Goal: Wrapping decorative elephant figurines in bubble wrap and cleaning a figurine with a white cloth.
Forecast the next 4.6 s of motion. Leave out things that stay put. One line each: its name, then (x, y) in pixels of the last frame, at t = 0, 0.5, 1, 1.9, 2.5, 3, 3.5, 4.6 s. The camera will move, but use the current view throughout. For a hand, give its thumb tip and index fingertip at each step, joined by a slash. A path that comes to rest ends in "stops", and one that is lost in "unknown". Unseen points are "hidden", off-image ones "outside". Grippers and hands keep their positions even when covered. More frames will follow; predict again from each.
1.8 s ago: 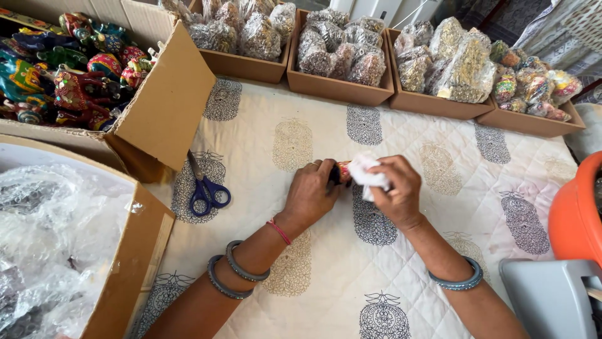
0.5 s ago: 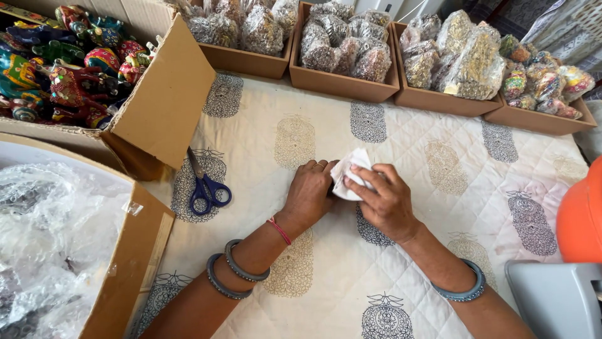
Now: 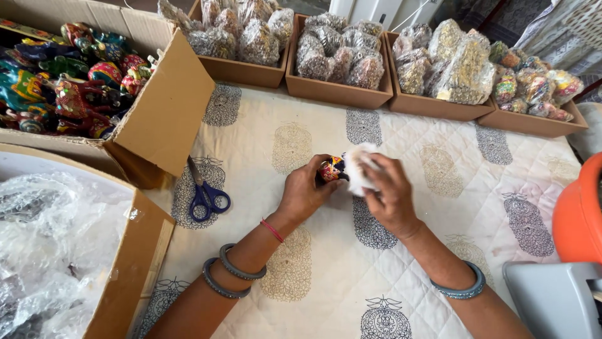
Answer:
dark blue painted elephant figurine: (330, 170) (333, 170) (327, 183) (341, 178) (344, 174) (332, 173) (336, 171) (337, 179)
white cloth: (358, 168) (348, 182) (343, 173) (363, 182) (372, 177) (349, 180) (358, 173) (363, 192)
left hand: (339, 182)/(329, 158) (337, 189)/(331, 156) (334, 192)/(334, 160) (337, 195)/(337, 153) (342, 188)/(337, 161) (329, 184)/(331, 161) (341, 185)/(333, 164) (340, 196)/(330, 153)
right hand: (367, 183)/(361, 162) (356, 198)/(350, 179) (358, 197)/(339, 171) (359, 184)/(361, 166) (372, 171)/(374, 166) (357, 197)/(335, 181) (361, 187)/(352, 166) (349, 192)/(358, 184)

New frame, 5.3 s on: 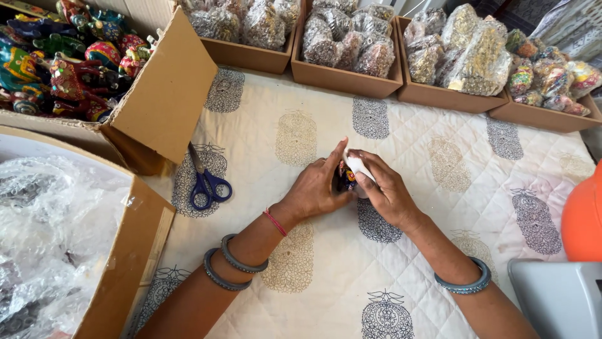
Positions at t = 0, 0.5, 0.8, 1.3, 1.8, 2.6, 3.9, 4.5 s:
dark blue painted elephant figurine: (345, 176) (346, 167) (339, 150) (338, 153) (339, 160) (329, 162) (346, 182) (344, 184)
white cloth: (358, 168) (364, 163) (354, 167) (357, 168) (374, 165) (355, 170) (367, 175) (364, 170)
left hand: (351, 198)/(344, 136) (350, 180)/(341, 136) (338, 156)/(334, 135) (343, 160)/(340, 144) (333, 158)/(343, 145) (325, 145)/(343, 143) (353, 201)/(346, 138) (351, 203)/(351, 152)
right hand: (358, 174)/(351, 155) (359, 179)/(358, 153) (360, 194)/(338, 172) (359, 193)/(345, 172) (371, 180)/(367, 162) (359, 194)/(341, 170) (357, 182)/(357, 160) (355, 191)/(348, 172)

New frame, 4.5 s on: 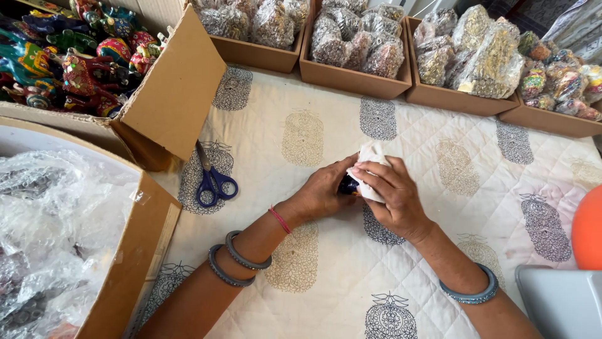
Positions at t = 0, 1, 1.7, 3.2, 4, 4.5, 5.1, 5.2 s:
dark blue painted elephant figurine: (349, 185) (345, 176) (346, 168) (349, 165) (348, 168) (341, 165) (352, 166) (355, 164)
white cloth: (370, 170) (368, 170) (371, 173) (373, 181) (374, 190) (355, 175) (379, 178) (383, 177)
left hand: (356, 203)/(357, 152) (355, 193)/(354, 166) (360, 187)/(359, 165) (357, 183)/(354, 154) (351, 185)/(344, 128) (346, 182)/(353, 138) (357, 179)/(354, 152) (357, 179)/(355, 152)
right hand: (361, 192)/(354, 172) (358, 190)/(356, 164) (358, 189)/(364, 153) (359, 184)/(365, 159) (359, 189)/(364, 179) (349, 194)/(352, 155) (360, 184)/(368, 162) (367, 179)/(374, 172)

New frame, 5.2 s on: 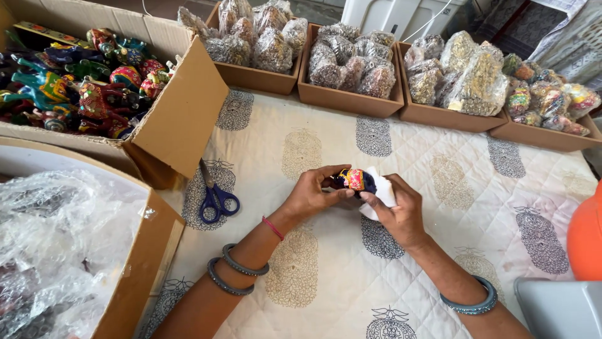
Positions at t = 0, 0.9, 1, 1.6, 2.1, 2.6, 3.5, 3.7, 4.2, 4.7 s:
white cloth: (378, 192) (379, 193) (382, 193) (375, 199) (349, 199) (372, 192) (356, 198) (381, 184) (377, 184) (356, 195)
left hand: (353, 195)/(351, 168) (346, 193)/(341, 174) (348, 195)/(344, 174) (346, 194)/(345, 165) (333, 194)/(343, 165) (340, 196)/(349, 165) (341, 195)/(349, 166) (347, 194)/(350, 166) (346, 191)/(349, 167) (344, 188)/(346, 165)
right hand: (362, 195)/(370, 188) (370, 188)/(373, 181) (376, 187)/(375, 178) (366, 198)/(369, 188) (363, 214)/(344, 179) (373, 204)/(369, 181) (364, 210)/(352, 194) (389, 189)/(382, 172) (382, 198)/(381, 178) (367, 210)/(352, 184)

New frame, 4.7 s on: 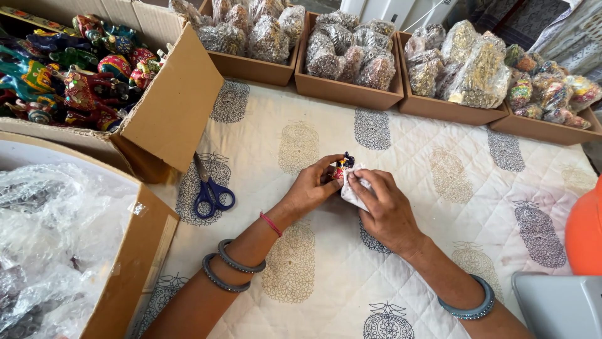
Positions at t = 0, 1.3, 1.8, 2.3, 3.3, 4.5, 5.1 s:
dark blue painted elephant figurine: (341, 169) (349, 173) (350, 171) (359, 176) (337, 180) (345, 176) (344, 180)
white cloth: (354, 188) (373, 185) (381, 178) (385, 186) (364, 186) (372, 184) (374, 179)
left hand: (342, 181)/(343, 158) (353, 186)/(348, 160) (352, 180)/(350, 157) (355, 185)/(356, 160) (339, 192)/(338, 151) (336, 191)/(343, 163) (343, 194)/(344, 161)
right hand: (364, 203)/(349, 177) (373, 194)/(371, 179) (382, 185)/(379, 176) (385, 186)/(384, 167) (376, 200)/(361, 181) (371, 182)/(366, 176) (370, 178)/(370, 167)

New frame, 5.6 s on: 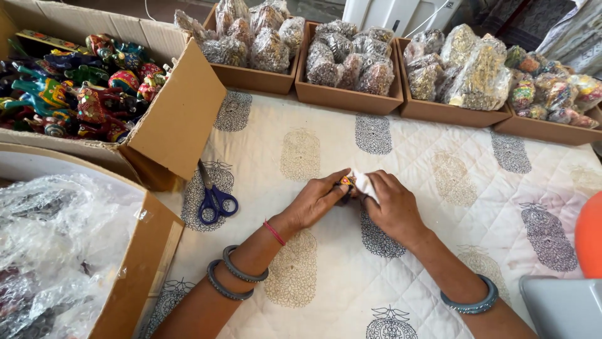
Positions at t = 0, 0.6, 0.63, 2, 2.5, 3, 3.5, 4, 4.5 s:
dark blue painted elephant figurine: (347, 186) (336, 173) (335, 173) (342, 181) (345, 179) (341, 183) (345, 186) (347, 186) (360, 190)
white cloth: (364, 186) (343, 195) (343, 195) (357, 182) (366, 181) (356, 186) (366, 194) (366, 193) (395, 199)
left hand: (345, 185)/(347, 168) (326, 165)/(335, 162) (324, 164)/(334, 162) (346, 195)/(347, 166) (346, 195)/(343, 163) (342, 198)/(342, 166) (347, 202)/(342, 175) (350, 206)/(342, 176) (349, 209)/(351, 177)
right hand: (371, 198)/(367, 178) (360, 211)/(338, 189) (360, 211)/(336, 191) (355, 201)/(361, 163) (372, 196)/(370, 171) (367, 206)/(353, 182) (375, 195)/(366, 189) (365, 199)/(361, 180) (396, 193)/(389, 184)

